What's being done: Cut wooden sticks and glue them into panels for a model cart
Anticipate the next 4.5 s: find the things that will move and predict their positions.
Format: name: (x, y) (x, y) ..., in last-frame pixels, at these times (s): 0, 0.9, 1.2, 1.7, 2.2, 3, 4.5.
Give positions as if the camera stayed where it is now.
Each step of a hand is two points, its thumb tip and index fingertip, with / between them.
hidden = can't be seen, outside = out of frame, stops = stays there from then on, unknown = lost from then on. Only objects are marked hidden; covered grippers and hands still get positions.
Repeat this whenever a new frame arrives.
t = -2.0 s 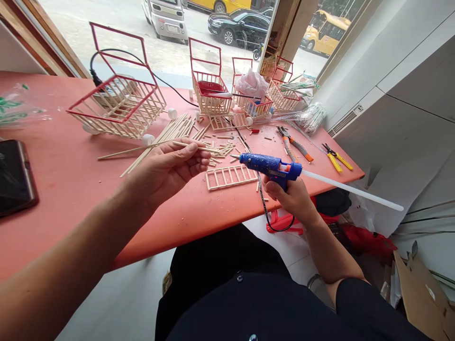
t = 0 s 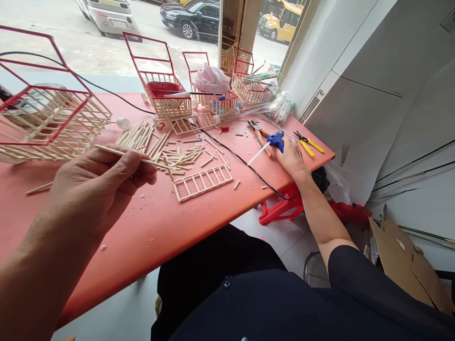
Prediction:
wooden post stick: hidden (171, 166) (171, 167) (170, 170) (171, 179) (172, 183) (172, 184)
left hand: (156, 154)/(143, 162) (174, 169)/(163, 183) (178, 173)/(164, 190) (176, 180)/(174, 190) (166, 185)/(176, 189) (169, 186)/(174, 198) (167, 183)/(176, 199)
right hand: (273, 148)/(278, 142) (157, 176)/(170, 168) (147, 179)/(172, 174) (149, 182)/(175, 178) (156, 178)/(175, 179) (165, 181)/(173, 184) (169, 176)/(170, 184)

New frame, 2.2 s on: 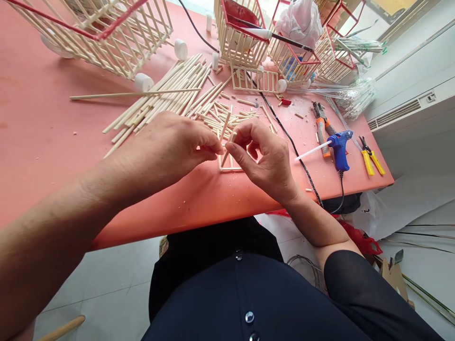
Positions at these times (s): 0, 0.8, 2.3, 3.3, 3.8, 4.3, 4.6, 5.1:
wooden post stick: (225, 124) (223, 126) (222, 128) (216, 127) (220, 127) stops
left hand: (213, 149)/(221, 157) (217, 153)/(218, 168) (218, 149)/(217, 168) (217, 150)/(209, 170) unknown
right hand: (217, 141)/(229, 148) (223, 149)/(227, 154) (229, 144)/(224, 153) (220, 146)/(219, 153) (224, 147)/(220, 153) (219, 147)/(219, 156) (222, 151)/(222, 161) (225, 151)/(225, 162)

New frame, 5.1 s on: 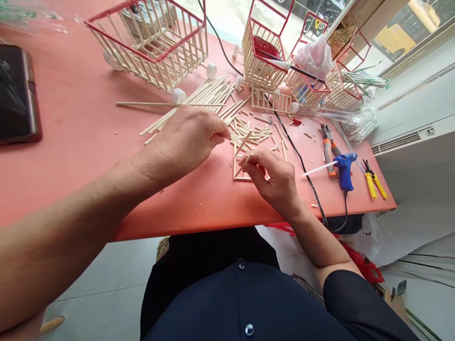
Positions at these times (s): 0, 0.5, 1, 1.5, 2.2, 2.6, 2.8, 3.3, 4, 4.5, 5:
short wooden stick piece: hidden hidden hidden hidden (223, 154) (234, 159) (234, 159) (236, 158) stops

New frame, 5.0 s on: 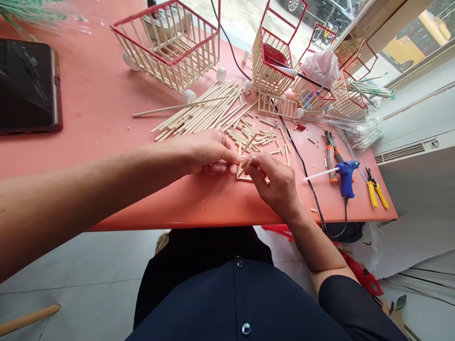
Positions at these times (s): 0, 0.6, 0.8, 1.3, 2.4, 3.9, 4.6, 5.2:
short wooden stick piece: (241, 158) (223, 147) (225, 150) (227, 153) (235, 155) (241, 158) stops
left hand: (243, 162)/(231, 167) (214, 144)/(213, 150) (217, 144)/(216, 150) (217, 147)/(215, 156) (221, 152)/(227, 160) (241, 160)/(231, 166) (247, 163)/(233, 170) (227, 152)/(232, 157)

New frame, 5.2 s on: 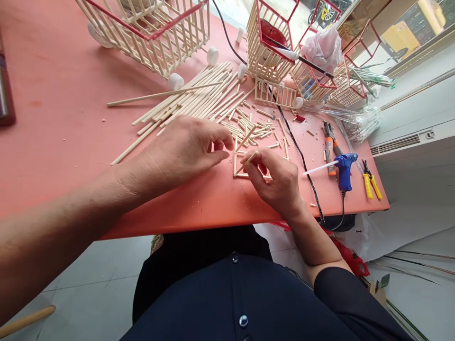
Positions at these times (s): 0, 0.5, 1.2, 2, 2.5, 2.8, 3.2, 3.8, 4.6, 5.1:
left hand: (223, 146)/(228, 152) (229, 157)/(230, 174) (233, 157)/(228, 176) (238, 159)/(229, 172) (239, 160)/(228, 171) (239, 159)/(231, 172) (240, 157)/(230, 172) (238, 159)/(229, 171) (231, 159)/(228, 171) unknown
right hand: (244, 161)/(245, 172) (245, 161)/(243, 170) (245, 161)/(242, 170) (240, 165)/(237, 170) (240, 165)/(236, 172) (240, 165)/(236, 173) (240, 165)/(237, 174) (239, 165)/(236, 174) stops

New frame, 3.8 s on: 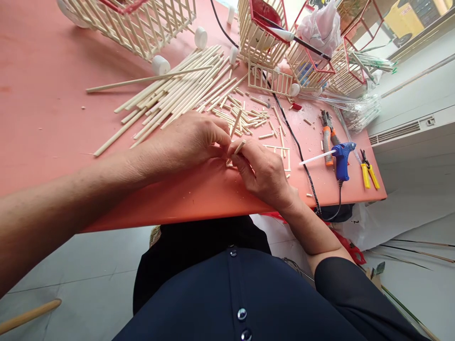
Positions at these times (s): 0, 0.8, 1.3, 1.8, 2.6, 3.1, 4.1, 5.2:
wooden post stick: (236, 152) (235, 150) (232, 148) (228, 151) (222, 150) (220, 147) (224, 148) (224, 148)
right hand: (231, 154)/(229, 164) (230, 153)/(228, 162) (228, 154)/(227, 162) (240, 154)/(237, 151) (240, 161)/(237, 166) stops

